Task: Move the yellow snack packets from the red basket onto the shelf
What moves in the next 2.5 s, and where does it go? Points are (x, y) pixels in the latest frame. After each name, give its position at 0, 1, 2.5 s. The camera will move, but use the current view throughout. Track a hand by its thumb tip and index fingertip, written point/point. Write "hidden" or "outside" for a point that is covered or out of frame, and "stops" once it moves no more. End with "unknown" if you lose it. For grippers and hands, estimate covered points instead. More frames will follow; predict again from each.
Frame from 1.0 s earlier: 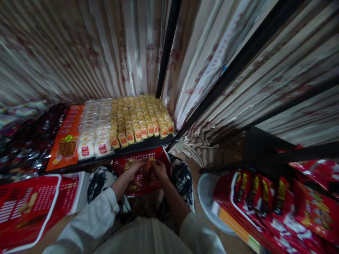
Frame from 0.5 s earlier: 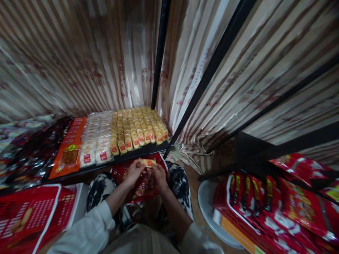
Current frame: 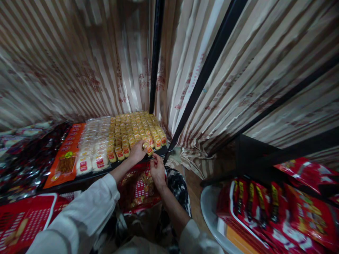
left hand: (145, 148)/(146, 143) (149, 143)/(151, 138) (149, 155)/(153, 145)
right hand: (153, 161)/(152, 154) (152, 155)/(151, 144) (158, 156)/(158, 144)

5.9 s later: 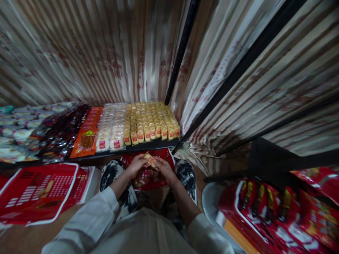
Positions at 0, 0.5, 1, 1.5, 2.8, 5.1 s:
yellow snack packet: (150, 160) (155, 157) (156, 144) (158, 135) stops
left hand: (149, 160)/(150, 158) (154, 163)/(153, 159) (155, 149)/(155, 146) (157, 138)/(157, 136) (157, 136)/(158, 137) (141, 172)/(139, 170)
right hand: (153, 160)/(153, 159) (158, 155)/(158, 153) (158, 147)/(160, 141) (163, 145)/(160, 137) (163, 146)/(161, 136) unknown

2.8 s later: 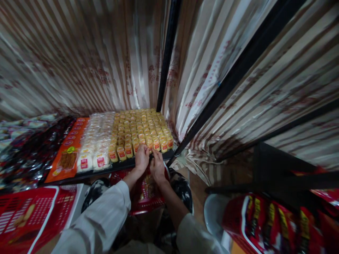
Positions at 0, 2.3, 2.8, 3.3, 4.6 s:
yellow snack packet: hidden hidden (136, 186) (134, 187) (127, 178)
left hand: (147, 149)/(148, 150) (131, 190)/(130, 187) (134, 192)/(137, 185) (128, 196)/(133, 186) (120, 178)/(119, 174)

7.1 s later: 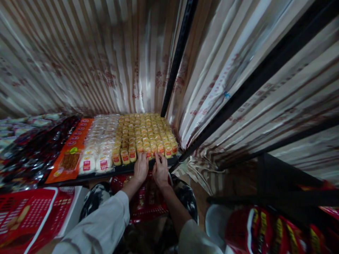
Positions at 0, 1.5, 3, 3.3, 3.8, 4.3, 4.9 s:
left hand: (147, 158)/(148, 153) (147, 160)/(148, 152) (143, 166)/(147, 156) (129, 172)/(130, 162) (129, 168)/(128, 158) (129, 164)/(128, 153) (126, 162)/(123, 152)
right hand: (157, 164)/(155, 152) (152, 162)/(154, 152) (154, 164)/(152, 153) (141, 167)/(137, 156) (134, 166)/(133, 154) (133, 163)/(133, 151) (130, 162)/(130, 150)

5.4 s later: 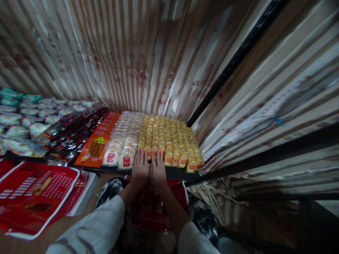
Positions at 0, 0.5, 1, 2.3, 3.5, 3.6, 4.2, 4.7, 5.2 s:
left hand: (148, 163)/(147, 152) (149, 163)/(147, 151) (148, 163)/(146, 151) (161, 166)/(163, 155) (161, 162)/(161, 156) (160, 162)/(161, 156) (161, 162)/(162, 152) stops
right hand: (151, 164)/(153, 153) (152, 164)/(153, 152) (153, 164)/(155, 153) (162, 166)/(161, 156) (149, 138)/(152, 131) (148, 137)/(151, 129) (151, 129)/(155, 124) (150, 124)/(155, 119) (147, 122)/(152, 119)

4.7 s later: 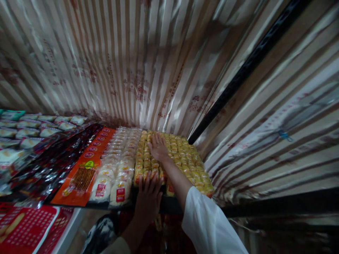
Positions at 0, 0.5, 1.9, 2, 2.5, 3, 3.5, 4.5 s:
left hand: (162, 193)/(164, 179) (162, 192)/(164, 179) (161, 193)/(163, 179) (162, 193)/(163, 180) (159, 195)/(164, 181) (154, 193)/(159, 178) (149, 193)/(152, 178) (137, 197)/(140, 178)
right hand: (149, 143)/(154, 136) (145, 140)/(150, 136) (149, 138)/(150, 132) (159, 149)/(158, 140) (189, 240)/(183, 223) outside/(189, 245) outside/(175, 241) (149, 201)/(144, 182)

